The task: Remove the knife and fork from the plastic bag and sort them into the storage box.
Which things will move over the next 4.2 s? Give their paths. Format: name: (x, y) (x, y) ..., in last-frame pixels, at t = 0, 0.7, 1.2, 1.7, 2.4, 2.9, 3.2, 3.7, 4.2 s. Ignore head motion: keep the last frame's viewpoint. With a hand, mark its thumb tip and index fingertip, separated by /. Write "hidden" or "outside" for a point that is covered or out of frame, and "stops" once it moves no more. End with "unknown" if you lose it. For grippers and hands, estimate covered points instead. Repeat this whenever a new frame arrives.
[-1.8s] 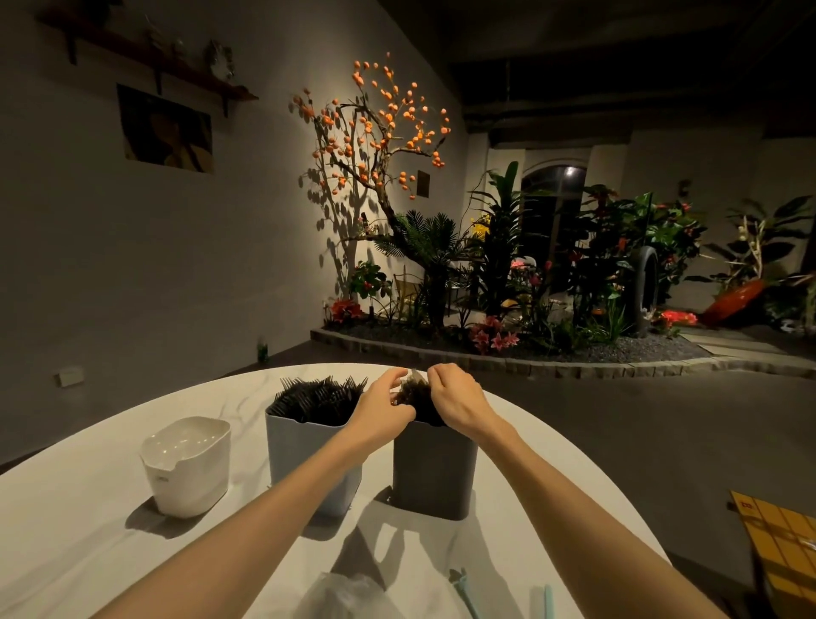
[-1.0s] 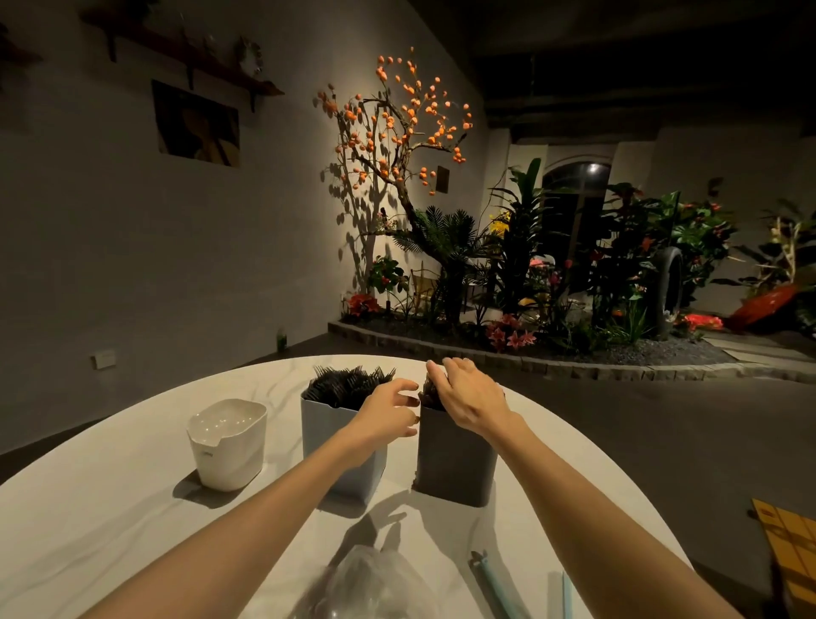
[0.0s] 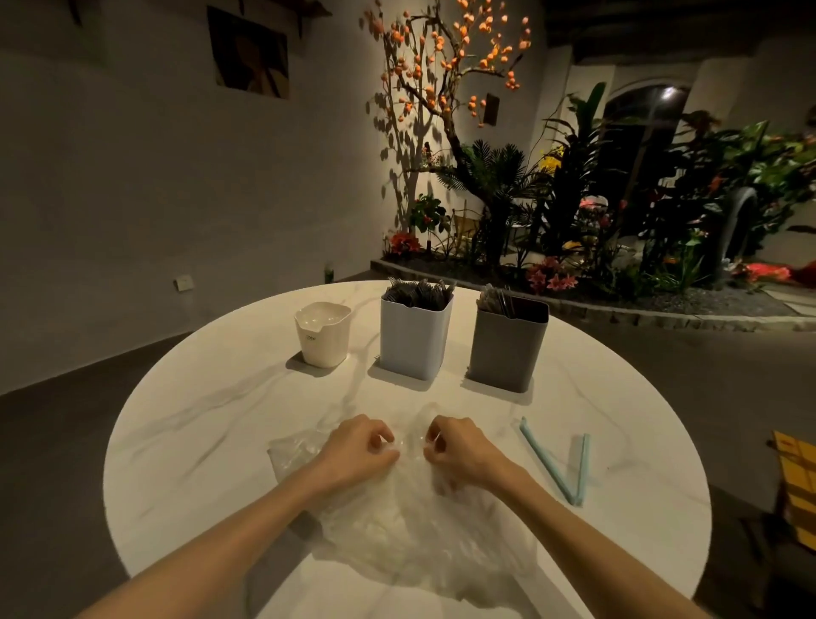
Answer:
clear plastic spoon: hidden hidden hidden (411, 387) (373, 385) (385, 388) (383, 385) (372, 385) (328, 300)
clear plastic spoon: hidden hidden hidden hidden hidden (349, 399) (334, 401) (309, 377) (312, 305)
left hand: (399, 448)/(394, 440) (392, 467)/(397, 454) (377, 456)/(384, 444) (401, 467)/(406, 416) (380, 422)/(401, 407) (354, 430)/(360, 427) (350, 371)/(318, 430) (320, 352)/(311, 403) (344, 319)/(335, 326)
right hand: (425, 442)/(427, 438) (379, 449)/(408, 443) (395, 434)/(412, 430) (392, 382)/(403, 407) (349, 389)/(359, 404) (395, 348)/(372, 397) (385, 364)/(383, 397) (362, 355)/(348, 356) (340, 266)/(327, 270)

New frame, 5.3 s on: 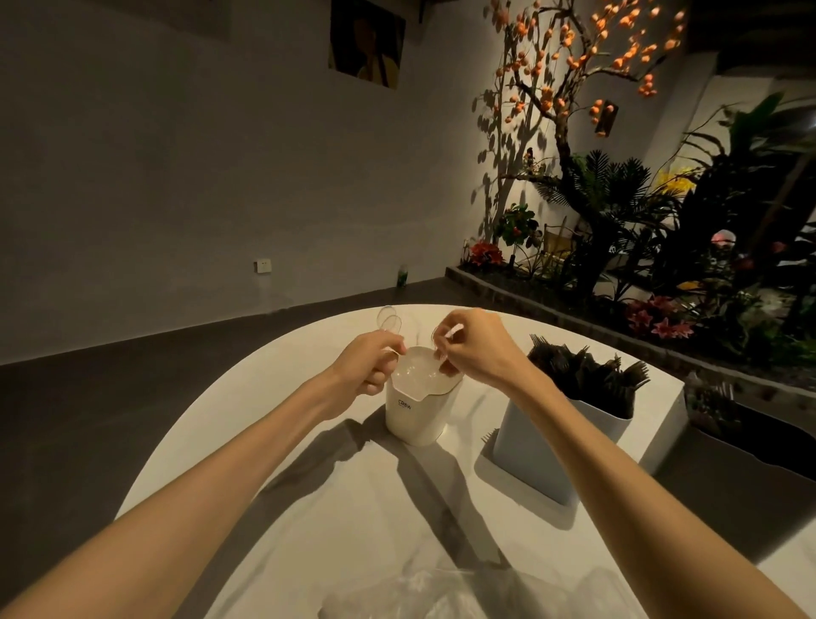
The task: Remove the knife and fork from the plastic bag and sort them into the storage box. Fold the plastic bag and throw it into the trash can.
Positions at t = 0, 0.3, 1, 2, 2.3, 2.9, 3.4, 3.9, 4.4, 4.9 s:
translucent plastic bag: (465, 597) (465, 597) (465, 597) (465, 597) (465, 597) (479, 597) (507, 618) (460, 569) (469, 566) (477, 578)
clear plastic spoon: (389, 329) (403, 337) (431, 344) hidden hidden hidden hidden hidden hidden hidden
left hand: (401, 338)/(402, 356) (408, 346)/(404, 371) (393, 372)/(389, 355) (439, 376)/(431, 359) (439, 438)/(442, 422) (417, 600)/(408, 618) outside/(538, 578) (457, 535)/(465, 558) (416, 514)/(443, 520) (479, 546)/(469, 541)
right hand: (439, 338)/(436, 338) (428, 338)/(430, 335) (449, 319)/(439, 318) (437, 375)/(433, 367) (456, 390)/(454, 391) outside outside (637, 586)/outside outside outside

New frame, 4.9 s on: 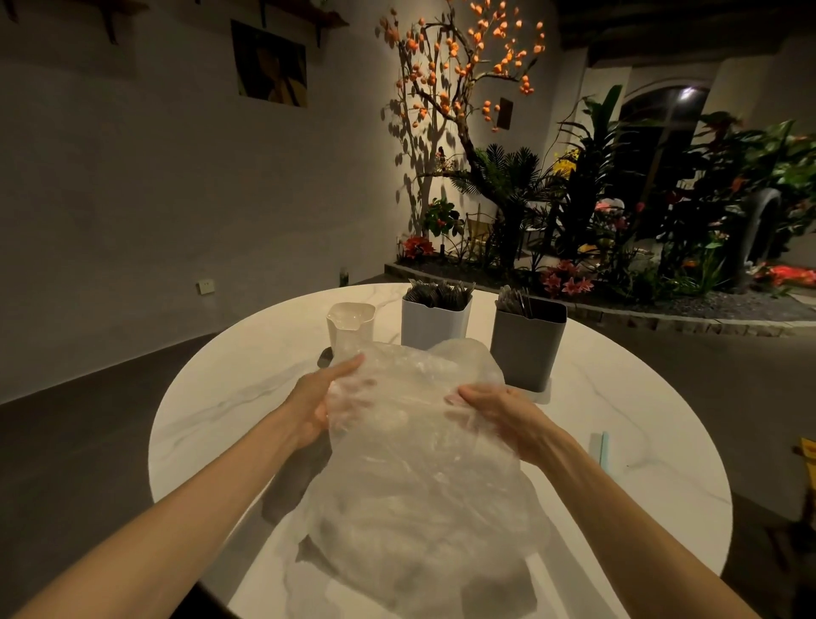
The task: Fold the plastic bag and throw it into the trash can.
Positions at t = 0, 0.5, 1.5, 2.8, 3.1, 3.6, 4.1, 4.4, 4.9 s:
translucent plastic bag: (421, 472) (442, 461) (413, 387) (439, 387) (433, 388) (437, 412) (433, 464) (402, 473) (418, 491)
left hand: (367, 368)/(369, 377) (393, 440)/(386, 443) (335, 392)/(343, 393) (437, 373)/(442, 378) (405, 381)/(421, 382) (383, 391)/(405, 389) (392, 444)/(397, 452) (422, 396)/(421, 376) (445, 470)/(438, 434)
right hand: (460, 390)/(452, 398) (481, 384)/(474, 389) (507, 396)/(496, 396) (455, 402)/(455, 386) (475, 386)/(463, 377) (476, 378)/(484, 386) (443, 402)/(431, 388) (419, 483)/(425, 436) (423, 496)/(426, 445)

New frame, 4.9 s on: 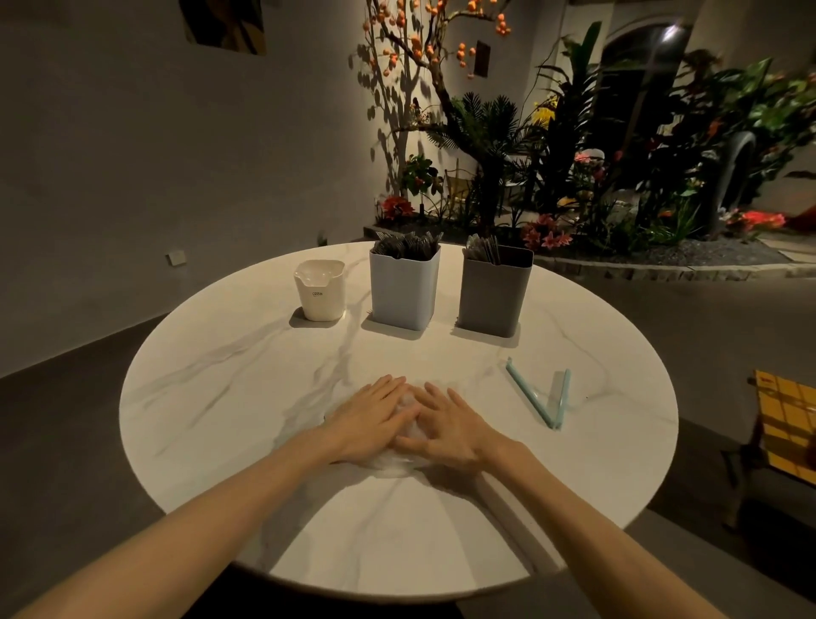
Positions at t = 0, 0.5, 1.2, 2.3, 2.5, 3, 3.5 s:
translucent plastic bag: (395, 437) (422, 424) (464, 397) outside outside outside outside
teal bag sealing clip: (544, 397) (544, 397) (565, 378) outside outside hidden hidden
left hand: (414, 412)/(408, 380) (419, 409)/(405, 394) (449, 381)/(437, 372) outside outside outside outside
right hand: (392, 435)/(396, 391) (450, 378)/(458, 379) (547, 395)/(561, 397) outside outside outside outside

